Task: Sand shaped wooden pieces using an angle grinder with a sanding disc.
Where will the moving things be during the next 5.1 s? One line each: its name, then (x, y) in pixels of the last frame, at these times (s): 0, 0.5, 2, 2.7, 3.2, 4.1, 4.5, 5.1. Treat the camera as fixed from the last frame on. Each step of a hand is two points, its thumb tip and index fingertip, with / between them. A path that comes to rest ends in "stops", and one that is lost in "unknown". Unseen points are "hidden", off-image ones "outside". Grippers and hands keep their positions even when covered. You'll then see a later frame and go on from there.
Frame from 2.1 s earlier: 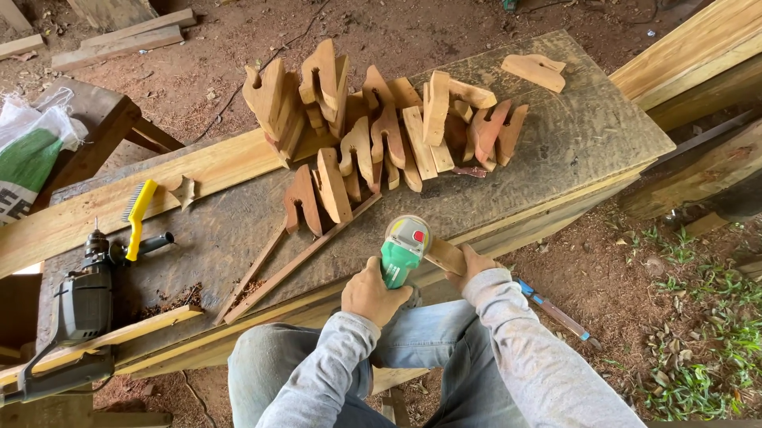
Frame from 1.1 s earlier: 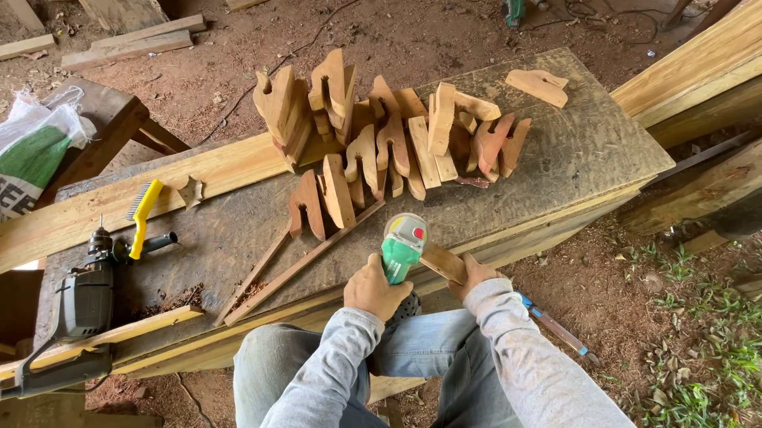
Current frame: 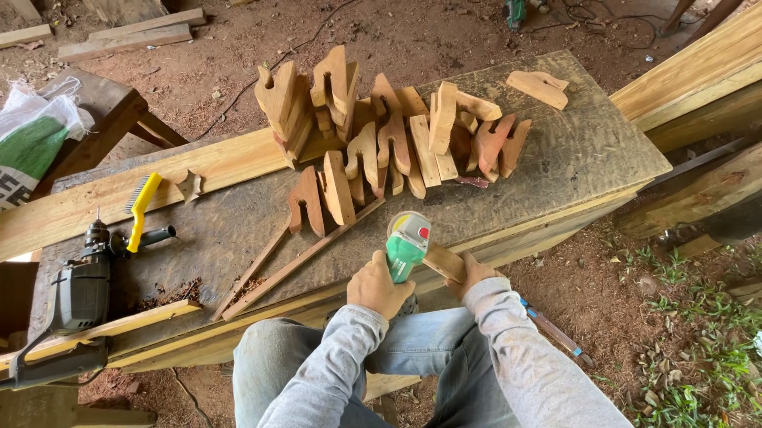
green angle grinder: (405, 247) (384, 250) (394, 250) (398, 251) (401, 251) (430, 265) (416, 257) (435, 270)
left hand: (412, 283)/(386, 270) (408, 276)/(387, 269) (407, 283)/(380, 268) (406, 288)/(381, 274) (410, 286)/(383, 273) (431, 306)/(407, 284) (426, 297)/(398, 279) (431, 314)/(408, 292)

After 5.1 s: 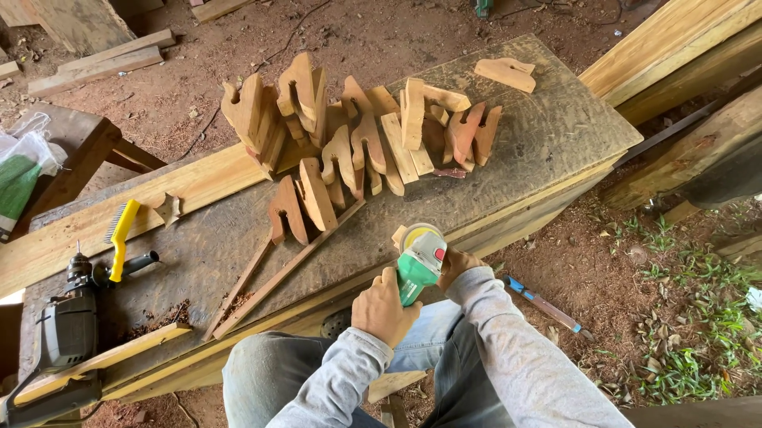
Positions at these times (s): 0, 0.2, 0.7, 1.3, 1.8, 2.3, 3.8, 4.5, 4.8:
green angle grinder: (418, 264) (413, 264) (392, 253) (395, 257) (389, 253) (396, 257) (386, 255) (385, 251) (396, 255)
left hand: (418, 308)/(394, 289) (418, 305)/(393, 287) (406, 291)/(377, 277) (407, 296)/(379, 281) (403, 293)/(374, 279) (404, 298)/(377, 284) (394, 287)/(371, 275) (394, 285)/(370, 275) (400, 291)/(377, 279)

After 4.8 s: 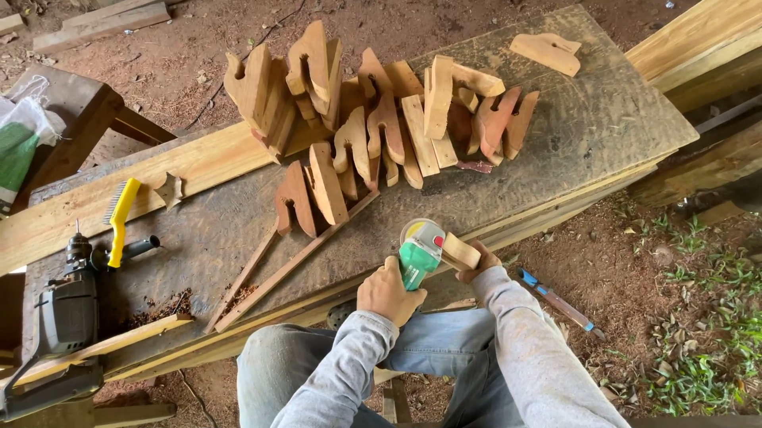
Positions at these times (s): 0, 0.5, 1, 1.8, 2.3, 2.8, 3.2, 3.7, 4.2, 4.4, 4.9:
green angle grinder: (418, 254) (413, 252) (422, 252) (405, 242) (406, 245) (410, 247) (416, 256) (407, 253) stops
notched shaped wooden piece: (458, 252) (454, 255) (452, 259) (448, 261) (443, 264) (446, 264) (445, 267) stops
left hand: (421, 293)/(397, 278) (419, 291)/(393, 277) (426, 291)/(400, 273) (425, 277)/(394, 267) (420, 279)/(404, 271) (420, 280)/(408, 272) (422, 291)/(394, 275) (418, 289)/(392, 278) stops
right hand: (451, 275)/(459, 252) (451, 275)/(460, 257) (443, 276)/(451, 256) (454, 263)/(447, 253) (452, 265)/(439, 252) (450, 282)/(445, 256) (444, 276)/(442, 263) (445, 276)/(445, 265) (446, 278)/(447, 259) (449, 280)/(446, 260) (457, 263)/(440, 260)

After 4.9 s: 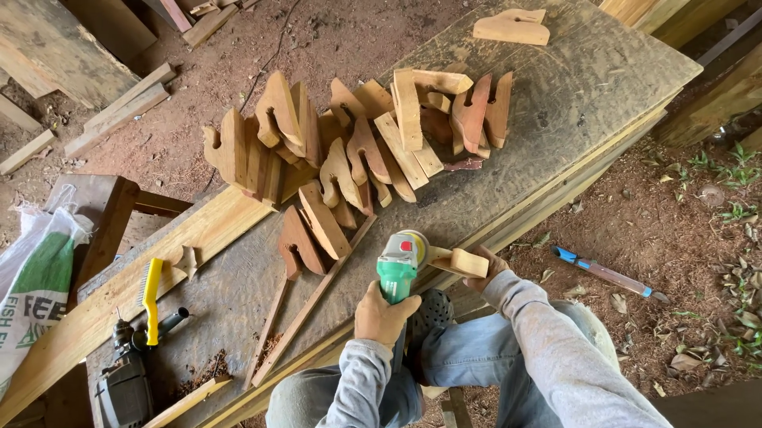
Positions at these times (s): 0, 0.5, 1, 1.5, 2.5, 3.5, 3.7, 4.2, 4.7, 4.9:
green angle grinder: (398, 267) (416, 270) (407, 264) (400, 262) (399, 262) (395, 259) (392, 258) (399, 257) (420, 259) (401, 257)
notched shaped wooden piece: (460, 262) (463, 261) (461, 258) (463, 256) (465, 255) (466, 252) (467, 253) stops
left hand: (415, 301)/(393, 293) (426, 305)/(398, 293) (422, 300)/(393, 290) (424, 298)/(393, 290) (423, 298)/(393, 291) (422, 290)/(396, 289) (420, 290)/(394, 291) (422, 289)/(394, 286) (436, 297)/(407, 284) (426, 290)/(396, 285)
right hand: (473, 252)/(456, 252) (466, 273)/(463, 259) (471, 260)/(471, 254) (465, 273)/(464, 254) (470, 262)/(471, 250) (481, 246)/(474, 236) (476, 256)/(474, 243) (480, 251)/(478, 242) (477, 257)/(472, 248) (481, 251)/(480, 241)

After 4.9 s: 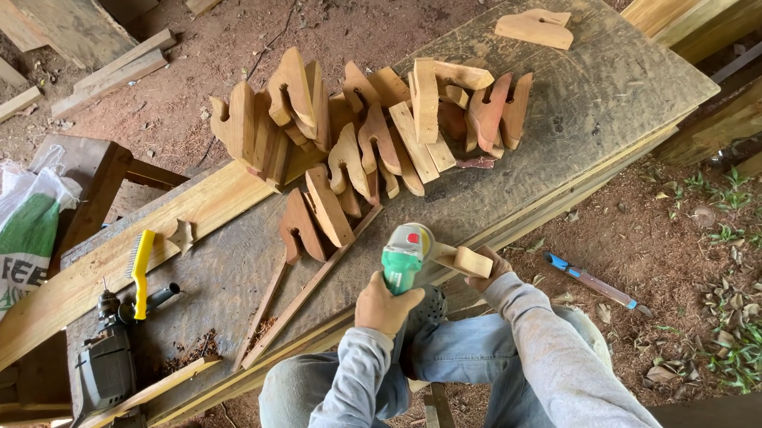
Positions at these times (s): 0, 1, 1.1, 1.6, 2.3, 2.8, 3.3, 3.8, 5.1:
green angle grinder: (402, 258) (392, 271) (389, 271) (387, 269) (383, 270) (385, 267) (387, 266) (336, 264) (392, 261)
notched shaped wooden piece: (464, 260) (450, 246) (447, 245) (437, 243) (443, 244) (424, 259) (446, 237) (451, 251) (443, 227)
left hand: (426, 293)/(394, 285) (408, 306)/(383, 294) (407, 308)/(383, 296) (407, 303)/(383, 297) (402, 302)/(383, 296) (404, 297)/(384, 293) (404, 292)/(383, 290) (362, 295)/(343, 289) (400, 300)/(381, 286)
right hand: (473, 260)/(473, 250) (451, 278)/(471, 254) (447, 281)/(468, 256) (434, 277)/(446, 256) (435, 256)/(452, 259) (410, 270)/(426, 273) (431, 269)/(453, 256) (439, 288)/(468, 263) (433, 203)/(424, 207)

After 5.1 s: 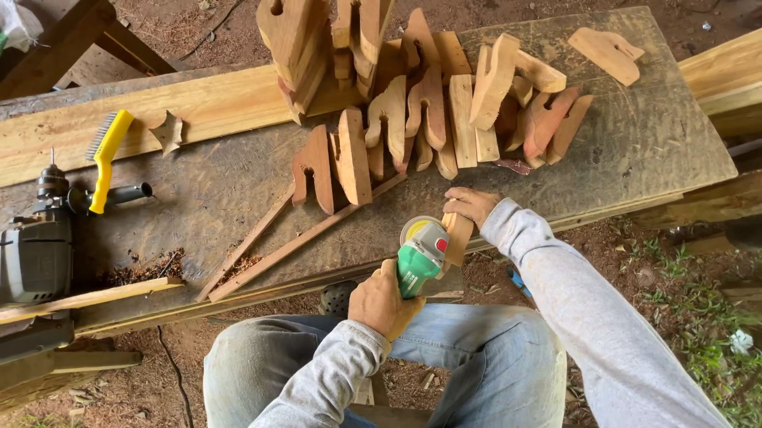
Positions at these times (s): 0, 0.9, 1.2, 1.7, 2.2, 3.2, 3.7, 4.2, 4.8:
green angle grinder: (418, 259) (416, 263) (416, 266) (408, 257) (416, 258) (340, 235) (388, 258) (424, 264) (423, 264)
notched shaped wooden piece: (456, 238) (456, 237) (457, 236) (458, 240) (458, 236) (469, 255) (463, 265) stops
left hand: (417, 303)/(395, 281) (413, 305)/(393, 285) (409, 309)/(390, 286) (409, 300)/(385, 281) (413, 301)/(391, 282) (372, 282)/(343, 267) (402, 304)/(373, 281) (424, 307)/(400, 287) (423, 306)/(398, 289)
right hand: (455, 211)/(444, 211) (457, 209)/(445, 210) (458, 209)/(447, 208) (459, 213)/(446, 210) (456, 213)/(444, 211) (487, 260)/(489, 233) (480, 276)/(457, 293) stops

